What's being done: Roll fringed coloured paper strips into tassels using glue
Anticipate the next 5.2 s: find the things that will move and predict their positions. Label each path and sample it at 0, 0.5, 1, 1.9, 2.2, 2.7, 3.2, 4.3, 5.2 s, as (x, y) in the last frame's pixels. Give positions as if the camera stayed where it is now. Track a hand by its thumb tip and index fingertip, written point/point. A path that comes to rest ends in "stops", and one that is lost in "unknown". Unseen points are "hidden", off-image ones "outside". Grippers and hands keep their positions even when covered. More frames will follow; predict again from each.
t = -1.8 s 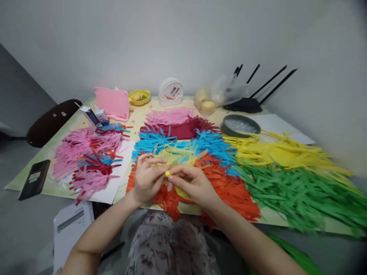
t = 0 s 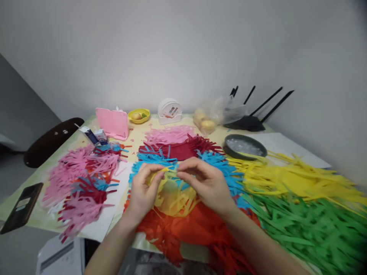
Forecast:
yellow fringed paper tassel: (166, 183) (152, 225) (162, 231) (156, 227) (156, 226) (148, 225) (81, 167) (99, 172) (99, 172)
yellow fringed paper tassel: (179, 201) (179, 201) (179, 201) (179, 201) (179, 201) (179, 201) (179, 201) (188, 196) (183, 187)
left hand: (162, 172)/(164, 170) (160, 200)/(162, 201) (164, 209)/(166, 210) (163, 212)/(164, 213) (167, 215)/(167, 209) (160, 215)/(159, 215) (103, 156)/(106, 157) (173, 185)/(173, 187) (156, 185)/(168, 184)
right hand: (179, 172)/(178, 171) (165, 201)/(167, 196) (170, 208)/(174, 200) (170, 212)/(172, 198) (172, 210)/(174, 198) (173, 210)/(181, 203) (185, 208)/(186, 200) (199, 204)/(194, 189) (209, 190)/(199, 188)

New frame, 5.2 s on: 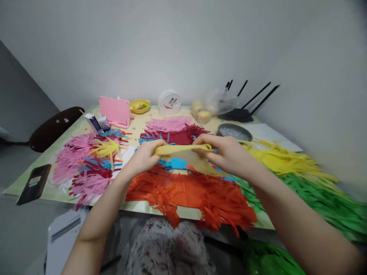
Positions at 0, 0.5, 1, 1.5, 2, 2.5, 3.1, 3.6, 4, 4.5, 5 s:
yellow fringed paper tassel: (182, 152) (188, 160) (187, 158) (172, 171) (183, 166) (184, 167) (181, 172) (181, 170) (180, 174) stops
left hand: (160, 155)/(169, 154) (156, 160)/(170, 159) (152, 164)/(170, 168) (171, 176)/(174, 167) (169, 164)/(167, 167) (159, 167)/(165, 172) (167, 173)/(165, 173) (165, 170)/(168, 173) (167, 174)/(165, 172) (168, 175)/(171, 175) (159, 181)/(171, 184)
right hand: (203, 153)/(195, 153) (213, 159)/(208, 163) (214, 154)/(200, 146) (185, 169)/(185, 172) (199, 165)/(199, 166) (206, 173)/(205, 177) (196, 172)/(196, 173) (198, 173)/(194, 174) (195, 178)/(189, 174) (194, 179)/(189, 177) (198, 180)/(193, 182)

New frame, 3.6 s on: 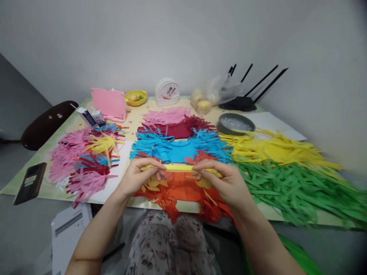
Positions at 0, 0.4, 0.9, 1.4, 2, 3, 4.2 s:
yellow fringed paper tassel: (179, 167) (178, 171) (178, 173) (179, 173) (184, 176) (180, 150) (157, 159)
left hand: (161, 168)/(165, 170) (164, 171)/(162, 169) (165, 172)/(168, 172) (155, 178)/(168, 181) (169, 173)/(171, 177) (177, 140)/(180, 140) (161, 150)/(164, 147)
right hand: (197, 169)/(192, 171) (193, 174)/(188, 170) (193, 176)/(187, 173) (197, 176)/(191, 178) (187, 183)/(178, 167) (181, 140)/(179, 140) (193, 138)/(191, 137)

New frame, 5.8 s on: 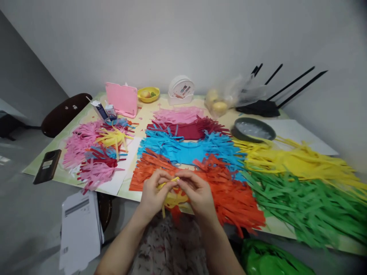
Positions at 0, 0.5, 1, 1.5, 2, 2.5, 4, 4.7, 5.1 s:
yellow fringed paper tassel: (173, 192) (168, 185) (163, 193) (39, 191) (85, 187) (107, 176) stops
green fringed paper strip: hidden hidden hidden hidden hidden (315, 195) (345, 200) (360, 204) (361, 204)
left hand: (175, 181)/(172, 180) (170, 178)/(171, 176) (168, 184)/(168, 184) (68, 180)/(72, 176) (109, 170)/(111, 166) (273, 199)/(270, 197) (346, 222)/(329, 207) (349, 201)/(336, 198) outside
right hand: (177, 179)/(176, 177) (175, 177)/(175, 173) (180, 179)/(178, 180) (172, 200)/(170, 191) (204, 210)/(200, 203) outside/(352, 223) (361, 215)/(348, 215) outside/(360, 208) (339, 214)/(322, 193)

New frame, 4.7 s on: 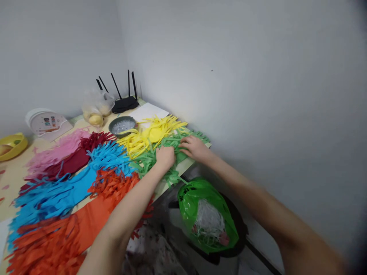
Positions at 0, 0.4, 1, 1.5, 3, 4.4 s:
green fringed paper strip: (177, 150) (164, 159) (53, 162) (22, 231) (17, 246) (13, 265)
left hand: (173, 153)/(172, 153) (164, 136)/(165, 137) (3, 178)/(3, 179) outside/(6, 251) outside outside
right hand: (181, 151)/(179, 151) (178, 160)/(169, 153) (170, 153)/(172, 162) (27, 236)/(5, 242) (47, 225)/(24, 237) (53, 243)/(30, 266)

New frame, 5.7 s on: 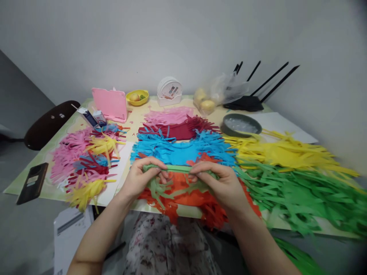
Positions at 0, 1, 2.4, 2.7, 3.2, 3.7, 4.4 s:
green fringed paper strip: (178, 169) (178, 168) (188, 187) (185, 189) (188, 167) (162, 154) (160, 169)
left hand: (163, 168)/(165, 170) (166, 171)/(171, 168) (169, 178)/(177, 181) (168, 177)/(177, 176) (184, 155)/(189, 149) (156, 135)/(158, 138) (162, 151)/(164, 147)
right hand: (195, 172)/(190, 175) (190, 171)/(185, 169) (190, 186)/(179, 178) (176, 185)/(175, 188) (186, 157)/(184, 154) (232, 112)/(230, 112) (213, 123)/(212, 122)

